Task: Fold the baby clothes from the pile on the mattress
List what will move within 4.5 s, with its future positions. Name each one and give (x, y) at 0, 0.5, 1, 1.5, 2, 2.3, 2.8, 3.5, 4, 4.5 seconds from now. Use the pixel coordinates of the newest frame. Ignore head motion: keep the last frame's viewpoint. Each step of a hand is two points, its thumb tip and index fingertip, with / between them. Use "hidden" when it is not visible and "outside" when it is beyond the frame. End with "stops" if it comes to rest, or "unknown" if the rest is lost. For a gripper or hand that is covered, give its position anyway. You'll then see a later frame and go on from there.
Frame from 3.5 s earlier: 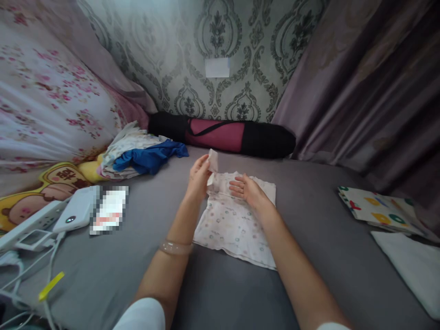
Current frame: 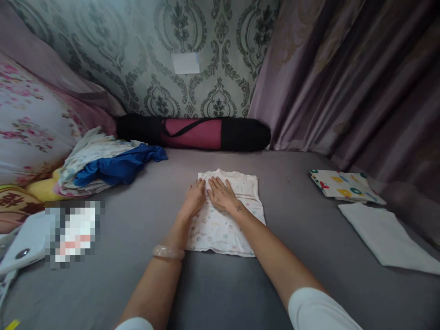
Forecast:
left hand: (203, 189)/(205, 181) (203, 188)/(205, 181) (202, 185)/(203, 177) (198, 184)/(200, 177) (198, 182)/(200, 176) (196, 183)/(198, 177) (190, 183)/(193, 175) (191, 190)/(192, 183) (191, 233)/(188, 222) (187, 248)/(194, 237)
right hand: (209, 190)/(210, 180) (231, 195)/(234, 183) (241, 187)/(244, 178) (228, 187)/(230, 176) (217, 188)/(220, 179) (208, 187)/(209, 176) (196, 186)/(195, 176) (252, 197)/(247, 192) (267, 258)/(261, 238) (273, 255)/(262, 255)

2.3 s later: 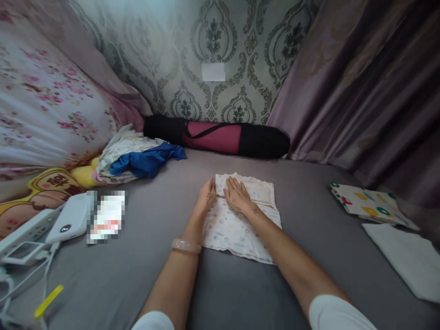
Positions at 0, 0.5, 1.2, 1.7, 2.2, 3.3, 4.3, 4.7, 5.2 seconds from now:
white patterned baby shirt: (242, 215) (242, 215) (242, 215) (246, 218) (248, 219) (249, 201) (245, 190) stops
left hand: (214, 185)/(215, 179) (208, 184)/(210, 176) (209, 190)/(210, 184) (209, 232)/(205, 221) (206, 246)/(212, 237) (220, 189)/(215, 190) (220, 173)/(217, 173) (219, 175)/(215, 177) (218, 182)/(212, 191)
right hand: (226, 190)/(226, 179) (213, 188)/(213, 178) (269, 204)/(264, 199) (286, 268)/(278, 247) (293, 265)/(280, 264) (287, 205)/(283, 208) (275, 182)/(275, 185) (272, 182)/(274, 187) (274, 186)/(275, 197)

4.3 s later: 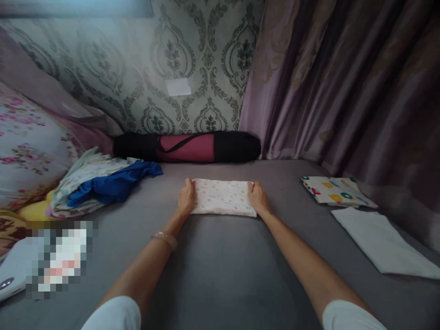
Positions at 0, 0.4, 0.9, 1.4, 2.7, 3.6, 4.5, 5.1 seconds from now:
white patterned baby shirt: (222, 197) (222, 198) (220, 198) (221, 198) (224, 216) stops
left hand: (194, 183)/(193, 184) (195, 186)/(192, 188) (195, 193)/(189, 203) (199, 195)/(196, 199) (224, 214)/(226, 205) (214, 211)/(215, 202) (210, 210)/(205, 200) (208, 210)/(202, 199)
right hand: (250, 184)/(251, 187) (247, 184)/(251, 189) (249, 188)/(253, 198) (245, 195)/(249, 191) (252, 198)/(253, 198) (218, 212)/(214, 202) (239, 208)/(238, 197) (244, 208)/(245, 197)

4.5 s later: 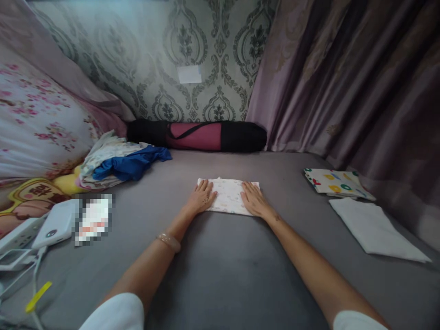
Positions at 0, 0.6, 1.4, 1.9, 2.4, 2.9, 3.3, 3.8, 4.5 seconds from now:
left hand: (215, 192)/(212, 184) (214, 192)/(208, 183) (222, 192)/(218, 181) (222, 190)/(218, 180) (218, 192)/(213, 185) (211, 192)/(208, 185) (210, 193)/(208, 185) (226, 194)/(228, 186) (233, 192)/(231, 183)
right hand: (242, 191)/(242, 183) (247, 192)/(249, 184) (238, 193)/(240, 182) (230, 194)/(231, 184) (223, 196)/(224, 186) (214, 196)/(211, 186) (215, 194)/(211, 186) (259, 191)/(260, 196) (252, 187)/(256, 194)

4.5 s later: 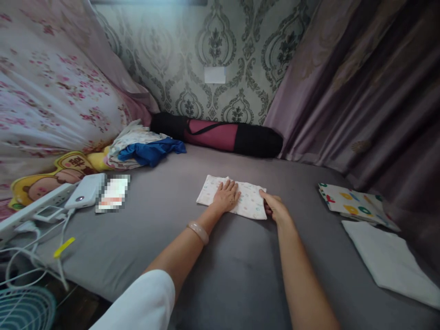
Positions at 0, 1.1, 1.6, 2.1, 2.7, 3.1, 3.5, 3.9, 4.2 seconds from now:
white patterned baby shirt: (234, 197) hidden (229, 194) (216, 191) stops
left hand: (239, 193)/(238, 185) (237, 190)/(236, 182) (239, 193)/(238, 184) (208, 179)/(212, 179) (204, 178)/(205, 179) (210, 187)/(211, 180) (207, 187)/(211, 182) stops

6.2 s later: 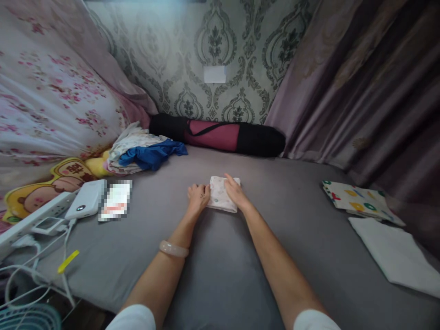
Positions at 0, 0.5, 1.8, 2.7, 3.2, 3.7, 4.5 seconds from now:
white patterned baby shirt: (224, 194) (224, 193) (239, 186) (243, 193) stops
left hand: (208, 186)/(208, 191) (216, 190)/(208, 196) (219, 183)/(222, 182) (231, 198)/(231, 192) (223, 196)/(227, 191) (220, 195)/(226, 190) (219, 195)/(224, 190)
right hand: (225, 181)/(223, 174) (245, 186)/(240, 181) (245, 177)/(243, 174) (254, 188)/(257, 177) (235, 188)/(239, 180) (232, 184)/(234, 175) (232, 185)/(232, 175)

